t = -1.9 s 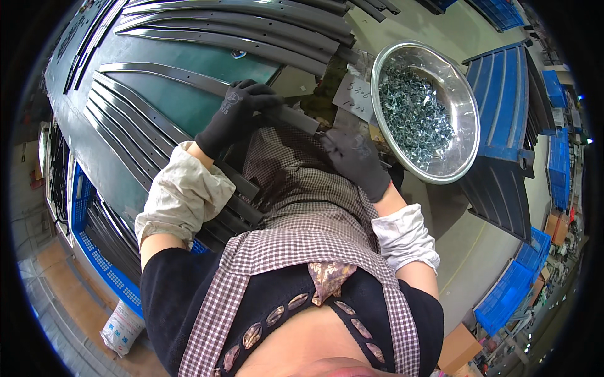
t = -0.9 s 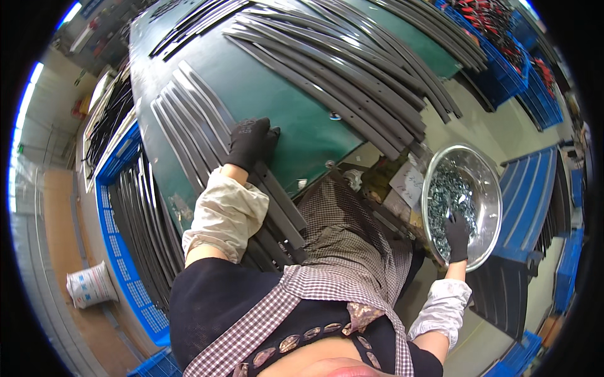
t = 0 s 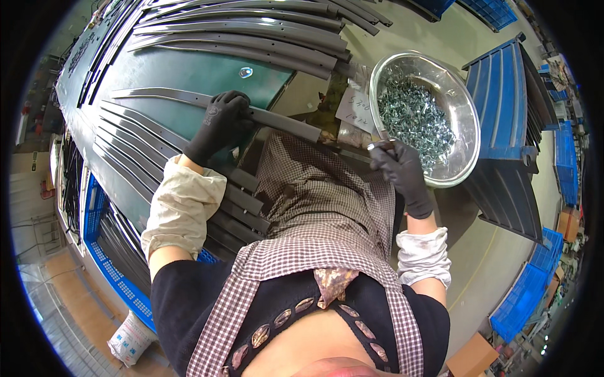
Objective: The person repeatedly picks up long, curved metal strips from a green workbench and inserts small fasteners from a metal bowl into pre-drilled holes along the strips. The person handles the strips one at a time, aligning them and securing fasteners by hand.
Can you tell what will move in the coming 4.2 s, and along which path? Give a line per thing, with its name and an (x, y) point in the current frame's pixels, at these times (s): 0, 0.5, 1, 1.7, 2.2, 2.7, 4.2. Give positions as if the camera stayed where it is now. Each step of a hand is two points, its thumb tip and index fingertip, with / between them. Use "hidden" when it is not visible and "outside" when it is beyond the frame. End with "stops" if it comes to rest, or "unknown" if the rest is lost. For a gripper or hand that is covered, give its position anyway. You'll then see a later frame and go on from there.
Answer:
long curved dark strip: (210, 102) (219, 105) (219, 105) (217, 107) (209, 114) (179, 123) (179, 123)
long curved dark strip: hidden hidden hidden (243, 55) (243, 55) (238, 53) (230, 102)
small metal pliers: (382, 146) (332, 163) (332, 153) (331, 142) (319, 157) hidden (329, 175)
left hand: (250, 122)/(247, 109) (295, 188)/(310, 178) (285, 154)/(296, 126) (268, 132)/(278, 114) (260, 137)/(269, 123) (259, 62)/(261, 41) (305, 197)/(313, 189)
right hand: (376, 152)/(372, 148) (317, 191)/(315, 168) (331, 166)/(331, 148) (336, 149)/(342, 146) (321, 161)/(333, 158) (404, 145)/(409, 135) (323, 200)/(317, 171)

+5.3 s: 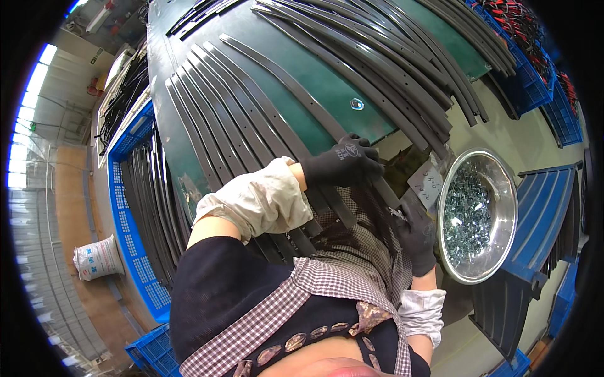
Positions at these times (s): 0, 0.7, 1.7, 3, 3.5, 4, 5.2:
long curved dark strip: (307, 100) (325, 119) (281, 103) stops
long curved dark strip: (340, 70) (340, 70) (335, 84) (338, 117) (338, 117) (335, 118) (322, 108)
small metal pliers: (398, 213) (395, 212) hidden (378, 231) (404, 215) (403, 215) (403, 221)
left hand: (360, 180)/(383, 173) (361, 178)/(378, 165) (369, 120)/(379, 110) (356, 228)/(367, 216) (372, 187)/(390, 176) (369, 178)/(386, 165) (371, 179)/(384, 171)
right hand: (396, 215)/(403, 203) (396, 221)/(399, 216) (453, 223)/(454, 222) (374, 239)/(380, 224) (394, 225)/(404, 208) (398, 222)/(410, 206) (402, 226)/(404, 223)

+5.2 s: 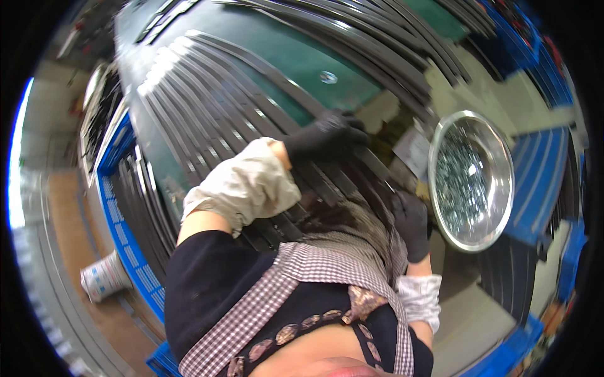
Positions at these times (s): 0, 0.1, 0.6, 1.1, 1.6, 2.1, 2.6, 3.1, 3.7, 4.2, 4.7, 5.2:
long curved dark strip: (293, 89) (285, 84) (265, 72) (258, 88) (258, 88) (258, 88) (258, 88) (258, 88) (258, 88) (258, 88) hidden hidden
long curved dark strip: hidden (311, 38) (311, 38) (311, 29) (298, 69) (290, 73) (323, 96) (323, 96) (313, 91) (309, 89) (269, 127) (234, 132)
small metal pliers: (394, 191) (394, 190) hidden hidden hidden (476, 174) (373, 212) (396, 200) (399, 175) (391, 183) hidden hidden
left hand: (352, 152)/(365, 143) (354, 151)/(366, 143) (324, 128)/(328, 116) (350, 64)/(355, 45) (348, 105)/(349, 100) (340, 125)/(345, 120) (366, 212)/(377, 199) (363, 198)/(381, 187) (353, 153)/(370, 136) (353, 146)/(369, 136) (324, 188)/(355, 177) (356, 70)/(366, 55)
right hand: (393, 197)/(394, 194) (392, 195)/(392, 191) (437, 186)/(442, 184) (449, 189)/(453, 184) (444, 184)/(450, 177) (465, 180)/(470, 174) (370, 219)/(370, 202) (381, 212)/(381, 198) (395, 176)/(398, 170) (390, 187)/(393, 185) (443, 185)/(453, 176) (452, 184)/(455, 182)

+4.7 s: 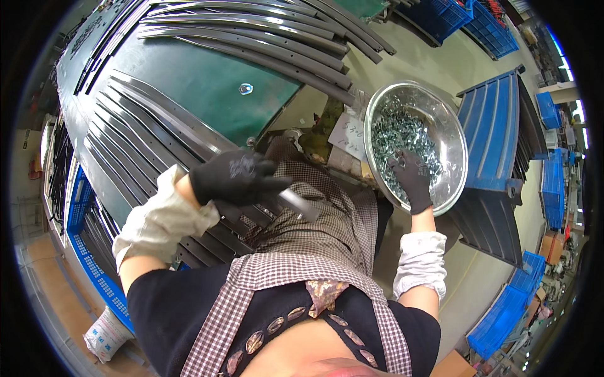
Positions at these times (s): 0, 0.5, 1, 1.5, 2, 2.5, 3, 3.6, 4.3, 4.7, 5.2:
long curved dark strip: (203, 151) (172, 165) (172, 165) (172, 165) (172, 165) (172, 165) (172, 165) (172, 165) (172, 165) (172, 165) (154, 180)
long curved dark strip: (264, 62) (258, 56) (238, 73) (238, 85) (248, 91) (248, 91) (244, 90) (239, 100) (224, 88) (201, 106) (187, 114)
small metal pliers: hidden hidden hidden hidden (350, 171) (344, 182) (343, 160) (341, 163) hidden hidden hidden
left hand: (264, 197)/(289, 180) (273, 75)/(280, 57) (275, 103)/(280, 93) (262, 122)/(271, 108) (306, 180)/(324, 165) (305, 191)/(326, 183) (298, 137)/(313, 119) (291, 139)/(303, 129) (297, 149)/(311, 136) (279, 181)/(291, 153) (219, 200)/(219, 177)
right hand: (389, 162)/(398, 151) (400, 158)/(403, 155) (414, 156)/(417, 154) (422, 153)/(422, 151) (340, 171)/(333, 167) (327, 190)/(320, 188) (338, 171)/(340, 160) (345, 171)/(347, 167) (372, 174)/(375, 173) (392, 166)/(399, 152) (406, 144)/(408, 142)

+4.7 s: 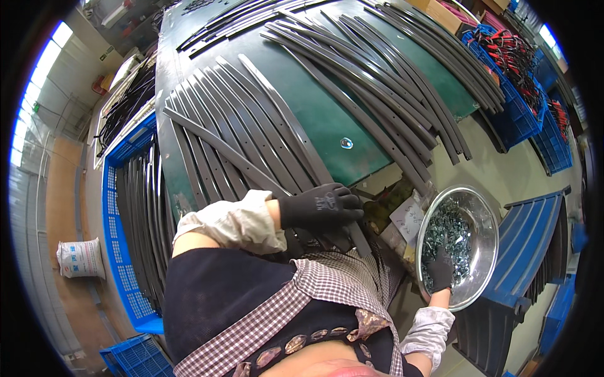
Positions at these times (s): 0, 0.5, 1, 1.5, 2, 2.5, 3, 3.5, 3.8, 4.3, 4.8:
long curved dark strip: (238, 162) (225, 174) hidden hidden hidden hidden hidden hidden hidden hidden hidden
long curved dark strip: (302, 137) (285, 135) (285, 135) (285, 135) (285, 135) (285, 135) (285, 135) (285, 135) (285, 135) (285, 135) hidden
long curved dark strip: (351, 108) (351, 108) (364, 126) (356, 143) (354, 140) (355, 143) (355, 141) (339, 145) (336, 144) (328, 141) (289, 127)
small metal pliers: hidden hidden (446, 263) (423, 260) (416, 261) (389, 246) (399, 236) (385, 232) (387, 241) (380, 236) (419, 243)
left hand: (342, 233)/(363, 215) (284, 224)/(294, 206) (377, 156)/(387, 147) (360, 168)/(369, 162) (364, 166)/(372, 159) (359, 248)/(377, 247) (380, 205)/(396, 199) (362, 199)/(376, 198) (358, 196)/(377, 196) (356, 198)/(371, 192) (332, 167)/(333, 155)
right hand: (429, 256)/(439, 247) (449, 241)/(450, 240) (443, 262)/(444, 258) (418, 260)/(418, 253) (408, 259)/(408, 252) (370, 261)/(380, 236) (391, 245)/(401, 231) (384, 236)/(390, 225) (389, 248)/(393, 243) (383, 243)/(385, 237) (429, 252)/(438, 248)

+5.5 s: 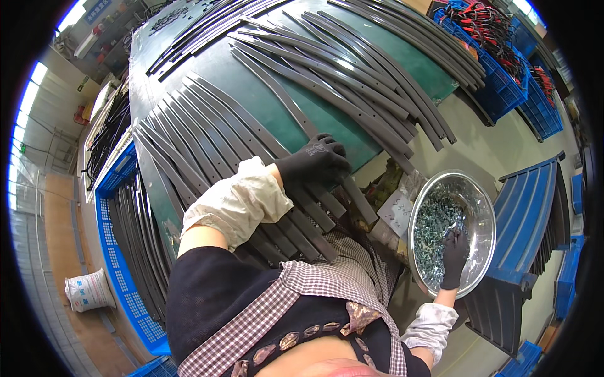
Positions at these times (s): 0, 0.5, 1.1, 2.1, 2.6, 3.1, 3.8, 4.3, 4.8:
long curved dark strip: (307, 127) (316, 140) (320, 140) (310, 147) (306, 148) (252, 151) (253, 144) stops
long curved dark strip: hidden hidden (332, 113) (332, 113) (332, 113) (332, 113) (320, 131) (320, 150) (322, 152)
small metal pliers: (456, 236) (373, 245) (375, 228) (373, 230) (367, 234) hidden hidden (457, 238) (441, 234)
left hand: (339, 179)/(349, 170) (345, 247)/(368, 241) (346, 198)/(363, 185) (343, 198)/(357, 188) (340, 201)/(350, 191) (296, 198)/(288, 194) (346, 173)/(358, 164) (344, 196)/(350, 184) (355, 227)/(368, 218)
right hand: (450, 233)/(448, 234) (367, 251)/(364, 243) (369, 237)/(377, 226) (371, 239)/(373, 233) (368, 237)/(373, 236) (433, 229)/(443, 220) (459, 244)/(459, 240) (452, 240)/(451, 234) (431, 241)/(432, 229)

